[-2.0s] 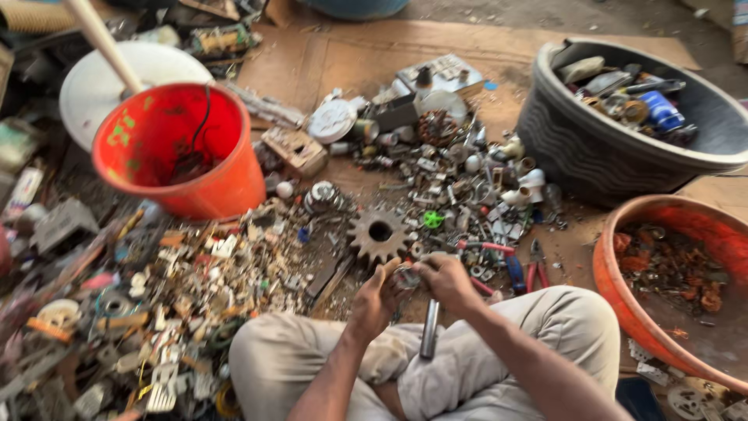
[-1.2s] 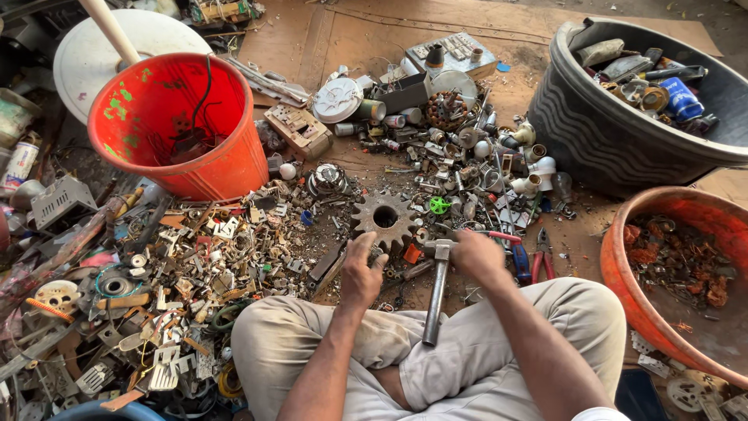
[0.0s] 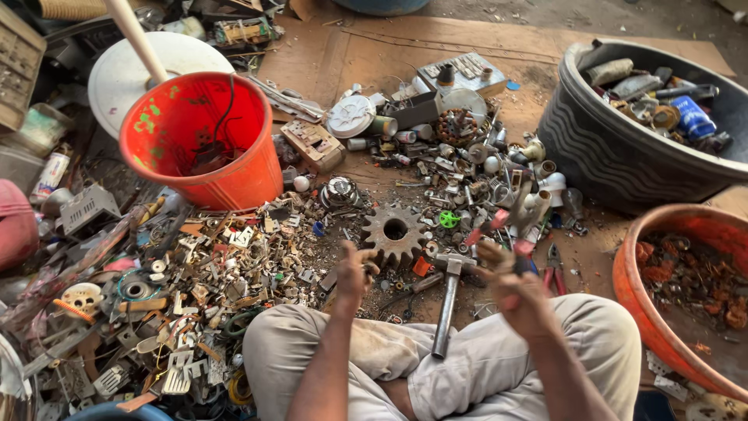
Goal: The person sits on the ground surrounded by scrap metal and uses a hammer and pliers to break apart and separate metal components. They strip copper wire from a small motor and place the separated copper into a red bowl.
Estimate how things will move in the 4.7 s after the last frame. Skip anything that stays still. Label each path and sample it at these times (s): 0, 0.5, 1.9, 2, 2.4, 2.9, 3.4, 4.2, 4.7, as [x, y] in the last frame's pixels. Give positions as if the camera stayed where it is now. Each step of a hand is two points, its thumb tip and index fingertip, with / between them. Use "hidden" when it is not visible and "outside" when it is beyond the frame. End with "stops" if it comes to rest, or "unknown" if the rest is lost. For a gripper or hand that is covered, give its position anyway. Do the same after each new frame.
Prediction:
pliers with pink-red and black handles: [514, 228] [417, 296] [404, 316] [404, 317] [409, 312] [408, 310] [406, 306] stops
left hand: [342, 242]/[377, 253] [319, 247]/[365, 252] [353, 248]/[383, 274] [350, 249]/[381, 275] [386, 263]/[394, 262] [364, 251]/[382, 257] [383, 261]/[391, 260] [392, 262]/[382, 250] [375, 254]/[379, 257]
right hand: [500, 276]/[490, 273] [423, 340]/[422, 337] [422, 362]/[405, 346] [419, 362]/[407, 350] [419, 352]/[420, 348] [416, 344]/[411, 335] [410, 349]/[413, 344] [414, 339]/[416, 336] [415, 333]/[410, 325]

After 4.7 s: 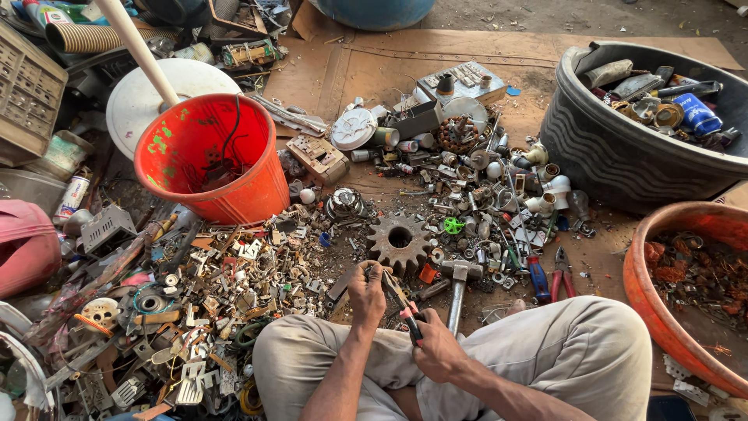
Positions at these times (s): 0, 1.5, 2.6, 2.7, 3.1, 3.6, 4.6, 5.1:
small round metal motor part: [373, 274] [360, 277] [367, 282] [362, 276] [348, 280] [356, 279] [370, 280] [366, 283]
pliers with pink-red and black handles: [408, 311] [416, 298] [421, 298] [416, 303] [421, 300] [418, 303] [410, 306] [411, 303]
left hand: [378, 265]/[381, 267] [369, 271]/[373, 266] [367, 265]/[375, 275] [359, 262]/[363, 269] [340, 257]/[353, 264] [362, 268]/[366, 266] [379, 279]/[378, 273] [369, 274]/[373, 276]
right hand: [419, 342]/[415, 334] [440, 326]/[433, 320] [445, 327]/[440, 321] [439, 331]/[436, 324] [432, 332]/[433, 328] [432, 337]/[421, 327] [424, 339]/[420, 335] [427, 330]/[427, 329]

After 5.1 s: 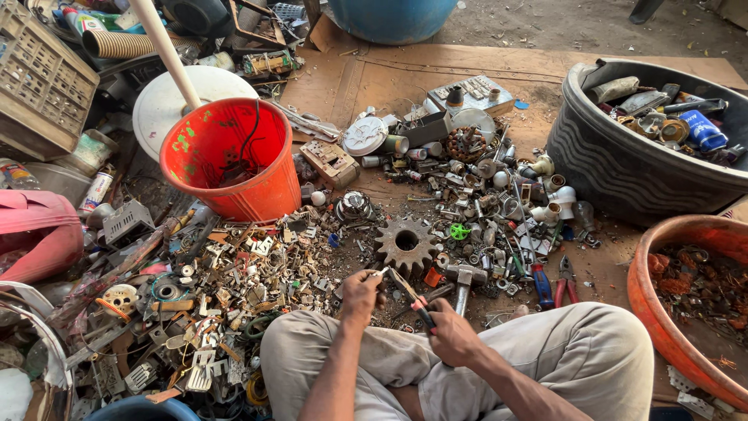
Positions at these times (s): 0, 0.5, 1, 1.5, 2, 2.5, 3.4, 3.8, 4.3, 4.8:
small round metal motor part: [375, 283] [363, 303] [365, 282] [368, 286] [368, 289] [344, 287] [400, 306] [400, 305] [410, 309] [413, 305]
pliers with pink-red and black handles: [418, 304] [430, 294] [420, 303] [417, 302] [427, 291] [426, 296] [411, 288] [408, 291] [428, 281] [427, 280]
left hand: [378, 274]/[381, 276] [372, 282]/[374, 285] [359, 267]/[367, 265] [361, 268]/[368, 268] [364, 269]/[369, 271] [311, 271]/[342, 259] [374, 286]/[407, 292] [382, 286]/[407, 292] [413, 304]/[418, 299] [411, 301]/[416, 296]
right hand: [433, 330]/[433, 330] [452, 309]/[452, 309] [441, 331]/[420, 312] [431, 327]/[419, 307] [437, 331]/[426, 314] [433, 331]/[425, 322] [409, 317]/[412, 309] [409, 317]/[416, 312] [423, 302]/[426, 309] [420, 308]/[420, 307]

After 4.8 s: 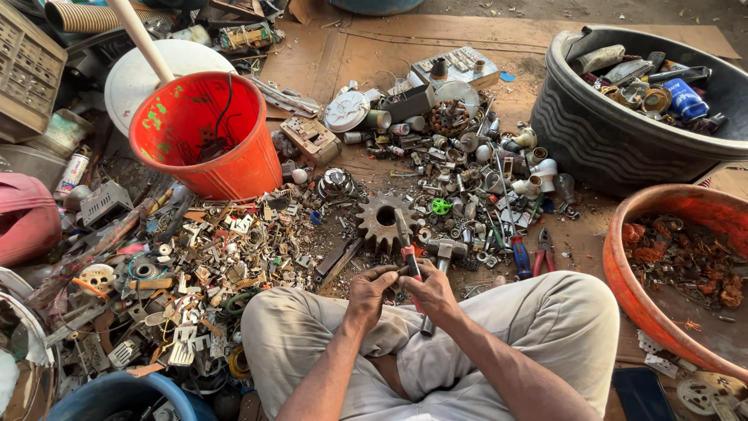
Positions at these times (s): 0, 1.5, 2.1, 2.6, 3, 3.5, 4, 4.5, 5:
small round metal motor part: [395, 277] [514, 140] hidden hidden hidden hidden hidden hidden hidden
pliers with pink-red and black handles: [409, 253] [481, 237] [470, 242] [460, 252] [555, 246] [551, 244] [534, 226] [517, 224] [489, 237]
left hand: [393, 274]/[398, 268] [528, 115]/[526, 119] [398, 200]/[394, 210] [331, 256]/[331, 264] [354, 267]/[360, 274] [370, 259]/[373, 262] [446, 215]/[442, 217] [441, 201]/[444, 198] [412, 220]/[415, 217]
right hand: [402, 280]/[402, 279] [465, 244]/[462, 246] [453, 253]/[456, 253] [444, 264]/[450, 264] [546, 249]/[541, 244] [542, 248]/[542, 243] [518, 244]/[521, 235] [501, 246]/[504, 238] [478, 259]/[477, 250]

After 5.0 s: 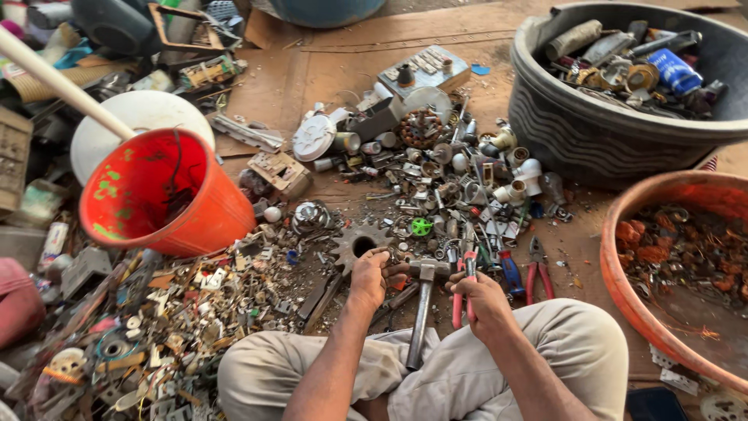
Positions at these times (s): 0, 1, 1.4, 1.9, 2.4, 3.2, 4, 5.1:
pliers with pink-red and black handles: [465, 262] [491, 256] [485, 252] [477, 253] [467, 252] [459, 262] [523, 238] [495, 249]
green plastic wheel: [421, 227] [421, 227] [429, 227] [238, 239] [298, 240] [289, 238] [240, 259] [240, 259]
left hand: [383, 252]/[387, 248] [380, 249]/[376, 240] [420, 225]/[420, 229] [388, 220]/[382, 211] [409, 213]/[410, 212] [298, 250]/[294, 238] [256, 265]/[250, 267] [428, 247]/[429, 243]
right hand: [456, 288]/[455, 278] [479, 277]/[481, 267] [471, 276]/[474, 265] [466, 282]/[468, 270] [457, 279]/[457, 268] [452, 285]/[448, 277] [503, 273]/[509, 249] [484, 278]/[485, 263]

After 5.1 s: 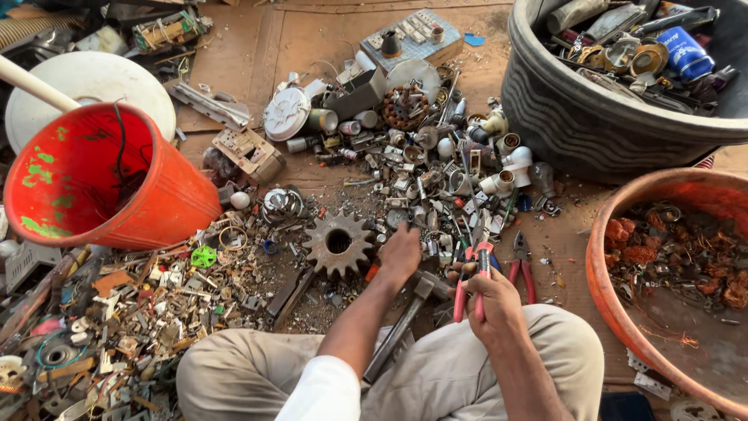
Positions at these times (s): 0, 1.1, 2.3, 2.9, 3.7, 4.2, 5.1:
pliers with pink-red and black handles: [479, 254] [443, 259] [414, 282] [408, 283] stops
small brass-coloured metal fitting: hidden [366, 273] [326, 291] [319, 262] hidden hidden hidden
left hand: [411, 242]/[412, 237] [356, 279]/[369, 268] [333, 298]/[325, 292] [324, 261]/[319, 260] [324, 248]/[320, 243] [312, 242]/[310, 242] [319, 252]/[315, 251]
right hand: [467, 284]/[469, 269] [433, 298]/[429, 281] [412, 317]/[408, 303] [409, 320]/[403, 305] stops

